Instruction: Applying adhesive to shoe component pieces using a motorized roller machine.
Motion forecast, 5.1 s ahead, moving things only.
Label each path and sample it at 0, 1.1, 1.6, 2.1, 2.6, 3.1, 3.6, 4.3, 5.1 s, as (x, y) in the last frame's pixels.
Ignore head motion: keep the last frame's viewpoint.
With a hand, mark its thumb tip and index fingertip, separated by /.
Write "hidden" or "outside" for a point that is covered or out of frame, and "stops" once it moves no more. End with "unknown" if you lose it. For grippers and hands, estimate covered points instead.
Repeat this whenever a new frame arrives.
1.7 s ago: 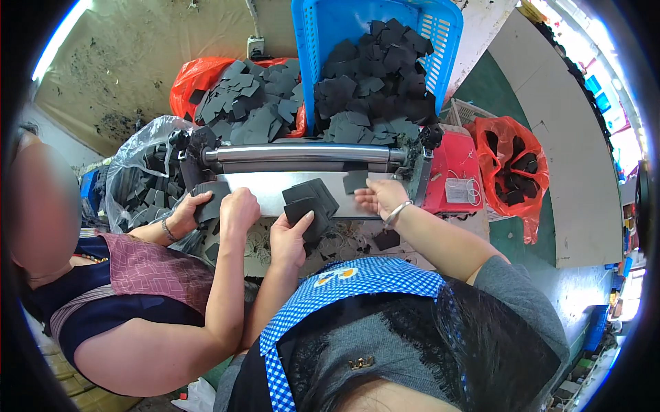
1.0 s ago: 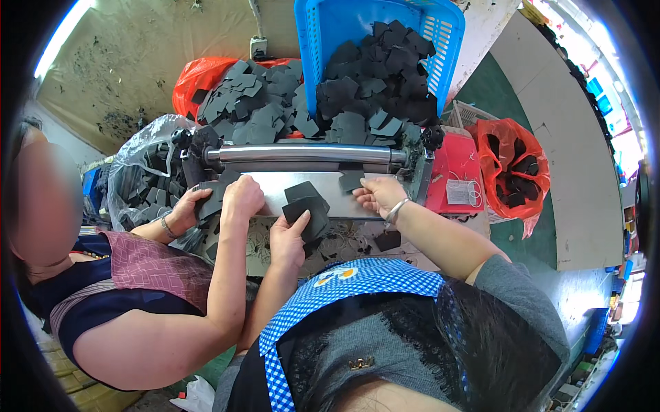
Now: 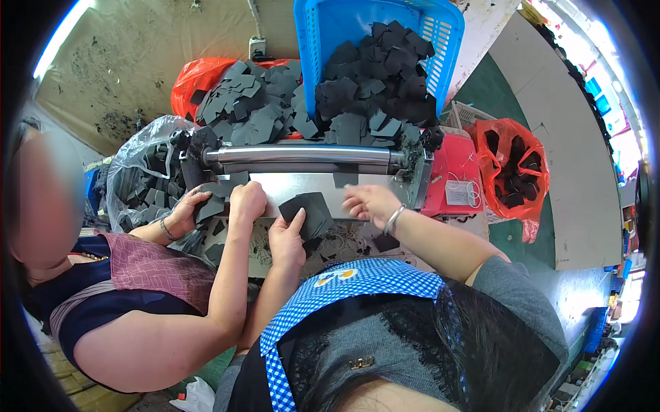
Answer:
single black shoe piece: hidden (308, 248) (308, 248) (339, 210) hidden hidden hidden hidden hidden
heap of loose black shoe pieces: (361, 129) (361, 129) (361, 129) (361, 129) (361, 129) (346, 124) (349, 27) (343, 47) (354, 54)
left hand: (302, 211)/(305, 205) (295, 245)/(285, 241) (302, 256)/(299, 252) (312, 227)/(303, 215) (343, 137)/(320, 125) (351, 132)/(341, 135) (326, 17)/(327, 22) (330, 69)/(324, 37) (318, 138)/(317, 128)
right hand: (346, 195)/(347, 203) (364, 179)/(362, 187) (361, 195)/(360, 203) (348, 205)/(349, 215) (389, 93)/(392, 104) (350, 134)/(359, 134) (361, 10)/(361, 17) (349, 78)/(337, 74) (357, 157)/(346, 151)

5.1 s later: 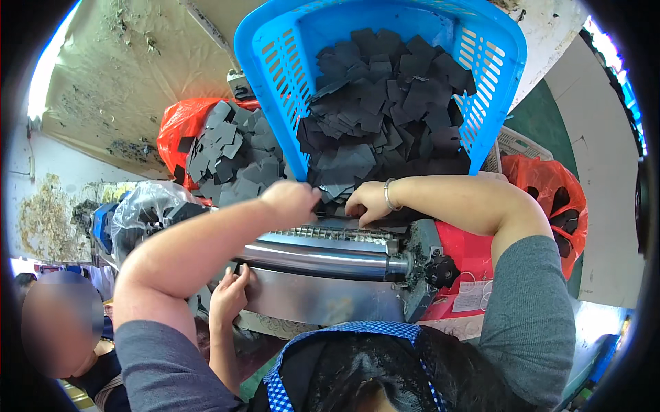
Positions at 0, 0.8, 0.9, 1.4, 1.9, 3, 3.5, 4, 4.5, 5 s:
heap of loose black shoe pieces: (361, 88) (365, 70) (369, 49) (386, 68) (385, 96) stops
banded bundles of black pieces: hidden hidden hidden hidden hidden (534, 253) (534, 253) (522, 244) (522, 234) (527, 244)
left hand: (312, 213)/(312, 196) (336, 77)/(332, 64) (352, 63)/(349, 35) (367, 110)/(357, 88) (341, 221)/(343, 208) (503, 348)/(519, 340) (519, 291)/(515, 279) (506, 237)/(507, 207) (525, 212)/(511, 219) (525, 222)/(515, 227)
right hand: (362, 228)/(351, 215) (406, 82)/(391, 65) (406, 45)/(395, 28) (413, 51)/(407, 28) (387, 218)/(377, 207) (521, 307)/(537, 274) (535, 260)/(548, 249) (543, 252)/(546, 249) (543, 244)/(523, 242) (547, 255)/(533, 246)

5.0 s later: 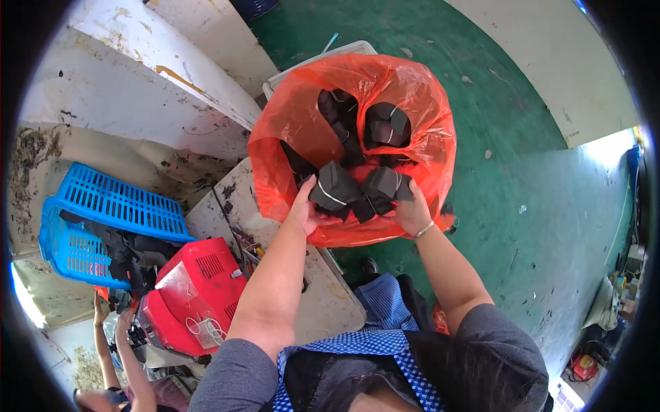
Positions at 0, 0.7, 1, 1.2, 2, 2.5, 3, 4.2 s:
banded bundles of black pieces: (359, 192) (300, 343) (259, 386) (233, 393) (211, 357) (216, 360) (202, 365) (192, 365)
left hand: (315, 179)/(329, 183) (292, 384)/(274, 341) (247, 403)/(251, 388) (228, 406)/(229, 389) (229, 370)/(205, 363) (178, 342)/(171, 346) (207, 360)/(200, 358) (181, 391)/(180, 378)
right hand: (412, 180)/(389, 179) (391, 304)/(341, 288) (279, 361)/(272, 356) (239, 378)/(238, 372) (225, 366)/(214, 340) (237, 372)/(231, 349) (208, 385)/(200, 359) (188, 395)/(162, 386)

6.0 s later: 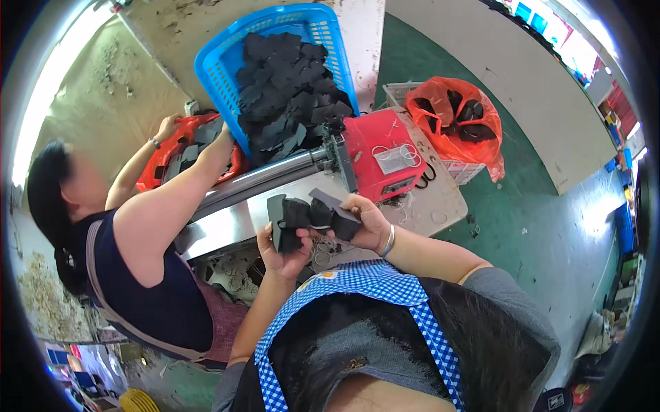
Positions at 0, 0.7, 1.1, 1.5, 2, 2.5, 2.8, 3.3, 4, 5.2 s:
stack of black shoe pieces: (287, 221) (404, 162) (400, 151) (384, 148) stops
thick stack of black shoe pieces: (335, 214) (444, 183) (442, 158) (405, 137) (304, 177) (268, 223) (260, 230) (263, 222) (266, 221) (249, 222)
left hand: (267, 226)/(293, 212) (390, 153)/(405, 156) (389, 148)/(382, 143) (371, 185)/(369, 179) (301, 211)/(309, 200) (273, 228)/(275, 217) (259, 230)/(261, 225) (261, 227)/(266, 218) (262, 228)/(264, 220) (251, 228)/(251, 223)
right hand: (347, 202)/(325, 202) (459, 189)/(442, 175) (454, 158)/(442, 151) (420, 137)/(412, 134) (323, 193)/(327, 165) (287, 221)/(287, 220) (296, 219)/(298, 224) (284, 221)/(288, 222) (285, 218)/(293, 221) (291, 203)/(297, 212)

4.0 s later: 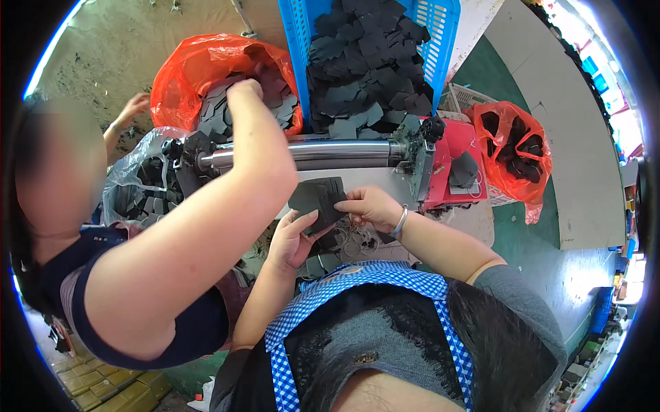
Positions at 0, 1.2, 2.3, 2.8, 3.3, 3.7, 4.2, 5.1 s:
thick stack of black shoe pieces: (317, 203) (297, 199) (304, 195) (302, 196) (308, 198) (301, 196) (314, 197) (310, 198)
left hand: (313, 212)/(315, 202) (299, 208)/(298, 199) (307, 209)/(302, 198) (307, 210)/(305, 200) (313, 213)/(307, 203) (305, 211)/(299, 201) (315, 212)/(314, 201) (309, 213)/(304, 201)
right hand: (339, 206)/(345, 211) (347, 189)/(350, 200) (347, 190)/(353, 196) (350, 184)/(358, 192) (348, 191)/(352, 198) (358, 178)/(358, 186) (344, 195)/(345, 200) (348, 192)/(349, 199)

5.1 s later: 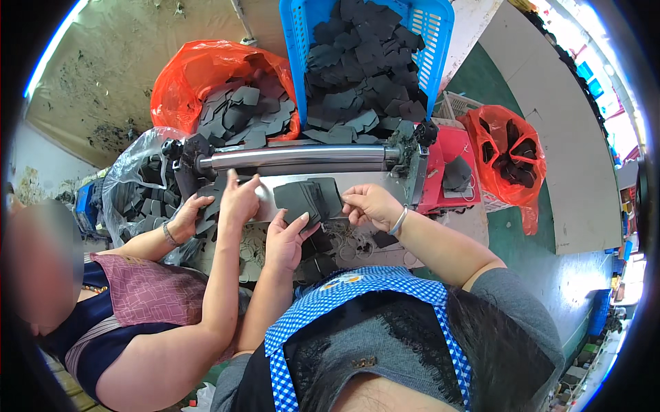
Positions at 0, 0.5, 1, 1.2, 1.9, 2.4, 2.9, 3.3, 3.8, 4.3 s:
left hand: (305, 215)/(300, 204) (304, 214)/(300, 203) (313, 219)/(314, 207) (309, 216)/(308, 207) (304, 216)/(303, 207) (310, 216)/(309, 206) (302, 210)/(300, 202) (313, 214)/(313, 204) (308, 210)/(305, 202) (307, 212)/(304, 204)
right hand: (344, 195)/(344, 202) (346, 190)/(345, 198) (335, 208)/(339, 210) (339, 202)/(345, 209) (350, 180)/(350, 190) (339, 201)/(343, 207) (340, 191)/(343, 199) (331, 204)/(332, 205) (340, 191)/(340, 196) (337, 194)/(337, 199)

